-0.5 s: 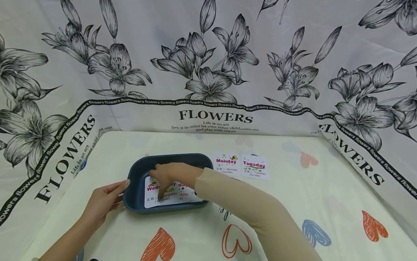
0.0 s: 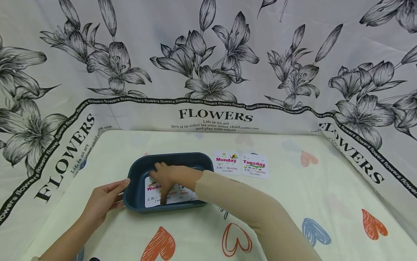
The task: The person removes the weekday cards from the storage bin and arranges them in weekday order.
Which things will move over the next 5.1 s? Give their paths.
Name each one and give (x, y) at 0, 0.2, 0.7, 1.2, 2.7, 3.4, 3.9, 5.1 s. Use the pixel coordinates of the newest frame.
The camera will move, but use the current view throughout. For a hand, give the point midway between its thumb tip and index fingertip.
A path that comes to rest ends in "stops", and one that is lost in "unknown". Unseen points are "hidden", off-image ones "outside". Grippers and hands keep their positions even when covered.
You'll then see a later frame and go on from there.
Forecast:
Wednesday card: (162, 191) (162, 191) (162, 190) (162, 189) (184, 178) (215, 167) (233, 166) (266, 170)
right hand: (149, 192) (149, 192) (148, 192) (147, 191) (170, 182) (202, 171) (221, 170) (255, 174)

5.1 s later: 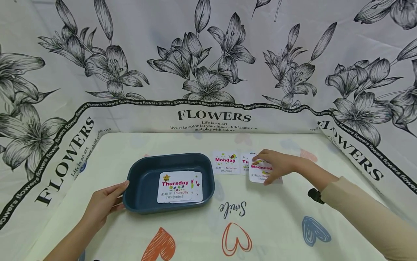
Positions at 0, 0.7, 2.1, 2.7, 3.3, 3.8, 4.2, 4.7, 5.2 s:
Wednesday card: (265, 169) (271, 170) (283, 167) stops
right hand: (254, 173) (261, 172) (273, 171) (272, 171) (279, 174) (280, 173) (279, 170) (275, 171) (261, 171)

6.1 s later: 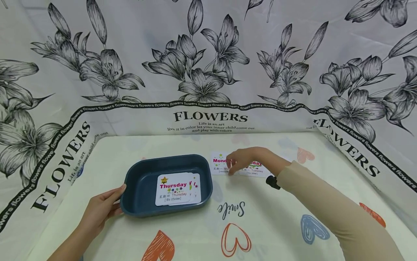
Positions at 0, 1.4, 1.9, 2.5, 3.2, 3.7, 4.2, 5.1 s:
right hand: (225, 173) (184, 168) (167, 175) (159, 180) (159, 186) (161, 195) (161, 194) (160, 187)

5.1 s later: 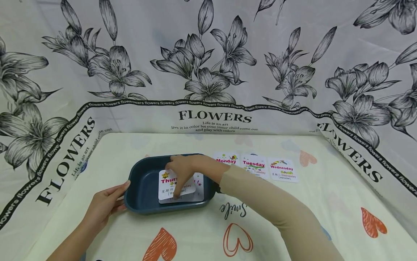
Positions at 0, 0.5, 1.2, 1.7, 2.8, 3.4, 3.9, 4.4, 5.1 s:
Thursday card: (177, 183) (185, 178) (215, 176) (237, 174) (234, 189) (231, 190) stops
right hand: (163, 185) (172, 180) (203, 177) (225, 176) (223, 191) (220, 193) stops

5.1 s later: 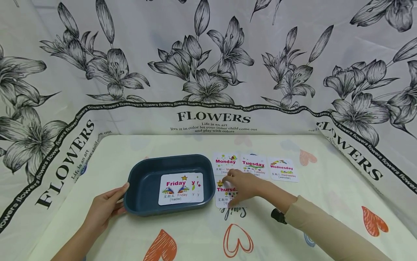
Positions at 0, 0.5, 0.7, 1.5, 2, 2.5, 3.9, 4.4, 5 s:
right hand: (221, 195) (234, 192) (236, 192) (231, 189) (216, 180) (201, 177) (168, 181) (164, 182) (162, 183)

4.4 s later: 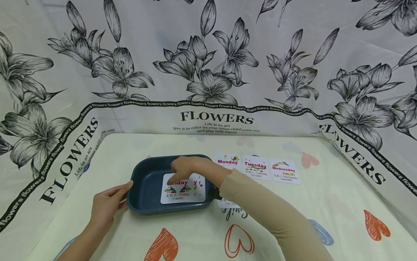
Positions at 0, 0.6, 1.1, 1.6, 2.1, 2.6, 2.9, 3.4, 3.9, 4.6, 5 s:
Friday card: (178, 188) (178, 188) (178, 188) (179, 188) (179, 188) (178, 186) (178, 182) (182, 182) (200, 180) (240, 180) (260, 185)
right hand: (166, 181) (164, 182) (162, 185) (160, 188) (162, 190) (161, 187) (162, 185) (165, 184) (184, 182) (224, 182) (244, 186)

